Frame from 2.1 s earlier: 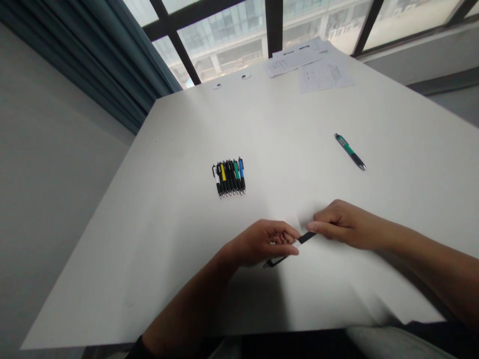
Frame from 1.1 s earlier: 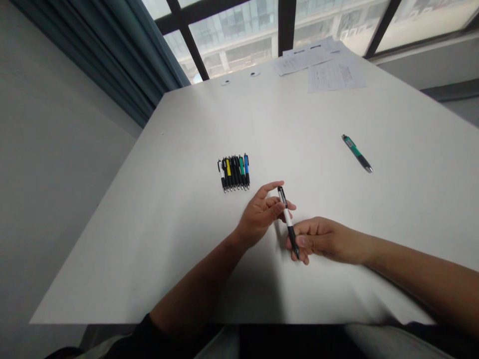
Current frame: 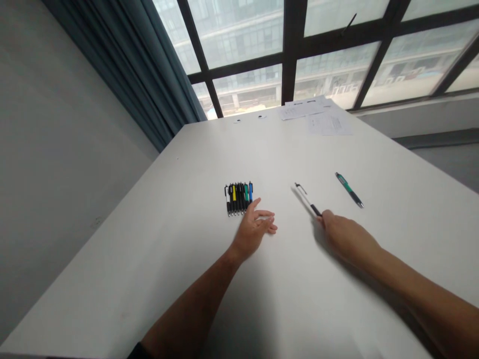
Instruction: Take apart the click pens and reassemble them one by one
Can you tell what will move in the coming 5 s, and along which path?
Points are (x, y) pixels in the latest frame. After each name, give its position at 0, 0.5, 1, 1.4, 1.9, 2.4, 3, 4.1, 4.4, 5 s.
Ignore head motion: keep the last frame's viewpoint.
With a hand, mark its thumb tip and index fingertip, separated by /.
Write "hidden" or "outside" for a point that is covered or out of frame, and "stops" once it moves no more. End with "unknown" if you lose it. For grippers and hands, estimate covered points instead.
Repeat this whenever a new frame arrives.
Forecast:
white and black click pen: (309, 202) (340, 190) stops
blue and black click pen: (251, 193) (251, 193) (251, 193) (251, 193) (251, 193) (251, 200) (290, 226) (287, 216) (287, 216) (287, 220)
left hand: (275, 217)/(261, 201) (280, 225)/(276, 219) (258, 216)/(255, 208) (255, 214)/(254, 210) (256, 214)/(257, 214) (255, 214)/(251, 214) (269, 226)/(270, 225) (265, 216)/(265, 217) (264, 215)/(263, 223) (263, 213)/(263, 228)
right hand: (318, 221)/(323, 227) (345, 203)/(351, 212) (351, 206)/(350, 212) (345, 204)/(349, 214) (320, 214)/(326, 222) (310, 220)/(317, 229) (313, 220)/(308, 213) (315, 215)/(314, 216) (314, 215)/(314, 221) (313, 216)/(321, 234)

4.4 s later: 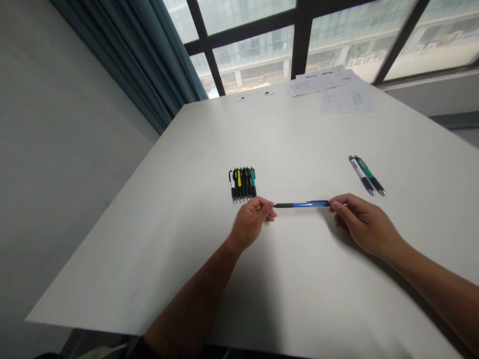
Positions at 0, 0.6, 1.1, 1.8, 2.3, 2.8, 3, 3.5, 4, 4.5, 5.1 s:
blue and black click pen: (302, 204) (302, 208) (302, 209) (308, 212) (285, 240) (286, 248) (286, 255) (285, 253) (281, 243) stops
silver cone pen tip: hidden hidden hidden hidden (315, 257) hidden hidden hidden (314, 240) (319, 241) (320, 240)
left hand: (274, 202)/(273, 211) (273, 200)/(272, 216) (272, 202)/(272, 224) (286, 220)/(288, 227) (317, 267)/(308, 254) (319, 255)/(305, 246) (317, 255)/(298, 261) (313, 250)/(296, 261) (306, 241)/(301, 260) (311, 246)/(305, 259) (310, 244)/(306, 257)
right hand: (332, 203)/(329, 210) (331, 204)/(338, 224) (330, 204)/(338, 225) (333, 201)/(336, 216) (321, 241)/(314, 242) (314, 247)/(328, 261) (316, 246)/(331, 263) (314, 241)/(321, 261) (316, 244)/(316, 254) (316, 246)/(315, 242) (318, 246)/(313, 239)

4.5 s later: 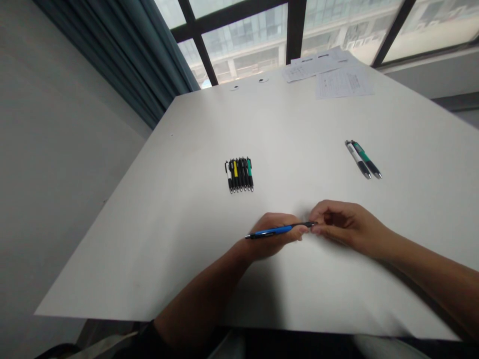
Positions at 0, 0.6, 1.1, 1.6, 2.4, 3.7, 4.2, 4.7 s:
blue and black click pen: (281, 230) (279, 228) (278, 227) (275, 224) (267, 218) (271, 221) (255, 208) (252, 207)
silver cone pen tip: (314, 224) (315, 223) (313, 223) (313, 222) (320, 214) hidden (317, 213) (317, 213)
left hand: (306, 230)/(301, 242) (306, 228)/(302, 241) (305, 227)/(303, 241) (303, 222)/(302, 239) (294, 215)/(299, 223) (299, 221)/(307, 226) (277, 202)/(289, 207) (273, 201)/(282, 205)
right hand: (311, 229)/(310, 226) (313, 229)/(308, 223) (312, 229)/(313, 226) (314, 226)/(311, 226) (319, 217)/(319, 218) (316, 228)/(309, 227) (325, 217)/(324, 220) (336, 215)/(343, 221)

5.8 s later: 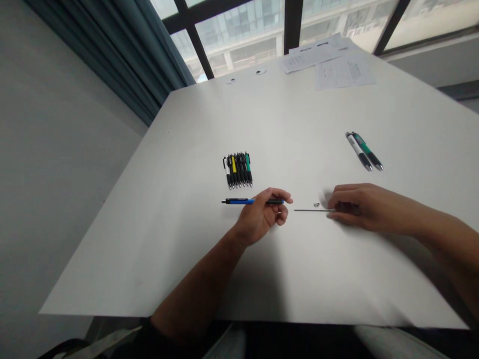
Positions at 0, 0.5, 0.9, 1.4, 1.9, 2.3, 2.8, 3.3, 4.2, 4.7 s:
blue and black click pen: (254, 201) (256, 201) (259, 203) (257, 202) (259, 203) (261, 203) (257, 201) (258, 202) (290, 211) (308, 216)
thin ink refill: (314, 210) (310, 207) (311, 197) (300, 202) (302, 204) (305, 206) (314, 209) stops
left hand: (274, 188)/(288, 198) (274, 189)/(290, 196) (283, 194)/(286, 205) (282, 200)/(282, 211) (284, 202)/(284, 212) (286, 203)/(286, 214) (282, 196)/(283, 209) (282, 196)/(283, 207) (297, 212)/(288, 209) (295, 227)/(295, 220)
right hand: (331, 215)/(333, 216) (332, 212)/(335, 213) (333, 203)/(337, 205) (331, 210)/(335, 212) (322, 210)/(326, 212) (331, 205)/(325, 207) (334, 212)/(340, 215) (334, 211)/(339, 213) (322, 222)/(324, 221) (337, 217)/(341, 219)

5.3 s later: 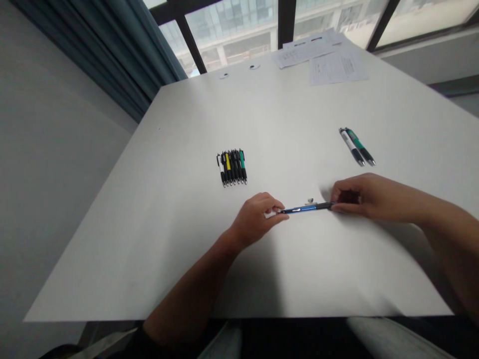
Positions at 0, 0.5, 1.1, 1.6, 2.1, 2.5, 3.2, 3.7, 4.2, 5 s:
blue and black click pen: (305, 208) (305, 210) (306, 213) (308, 210) (307, 211) (297, 183) (291, 184) (303, 193) (306, 196) (307, 196)
thin ink refill: (309, 205) (309, 205) (309, 205) (309, 205) (310, 205) (313, 203) (344, 183) (361, 172) (358, 172) (341, 184)
left hand: (288, 218)/(284, 212) (287, 219)/(284, 213) (287, 221)/(285, 217) (285, 210)/(285, 202) (293, 222)/(292, 212) (279, 200)/(279, 197) (281, 199)/(288, 199) (285, 206)/(291, 209) (286, 207)/(293, 209) (288, 208)/(293, 208)
right hand: (334, 210)/(338, 210) (332, 209)/(339, 209) (335, 211)/(339, 210) (333, 204)/(336, 205) (334, 203)/(331, 208) (337, 210)/(339, 209) (366, 168)/(369, 168) (382, 153)/(394, 157) (382, 154)/(403, 157) (346, 183)/(357, 179)

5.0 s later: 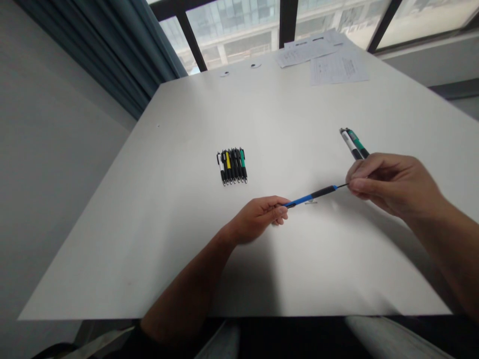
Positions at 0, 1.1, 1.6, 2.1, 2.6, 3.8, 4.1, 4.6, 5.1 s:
thin ink refill: (343, 185) (335, 178) (335, 179) (338, 182) hidden hidden hidden hidden hidden
silver cone pen tip: (311, 200) (311, 200) (311, 200) (311, 200) (311, 200) (332, 181) (330, 185) (335, 190) hidden
small metal spring: (311, 203) (311, 203) (326, 193) (345, 180) hidden hidden hidden hidden hidden
right hand: (347, 185)/(358, 181) (317, 208)/(318, 204) (341, 185)/(346, 194) (348, 171)/(355, 186) (333, 186)/(331, 188) (332, 186)/(332, 174) (328, 187)/(331, 189) (330, 184)/(336, 200) (329, 188)/(340, 201)

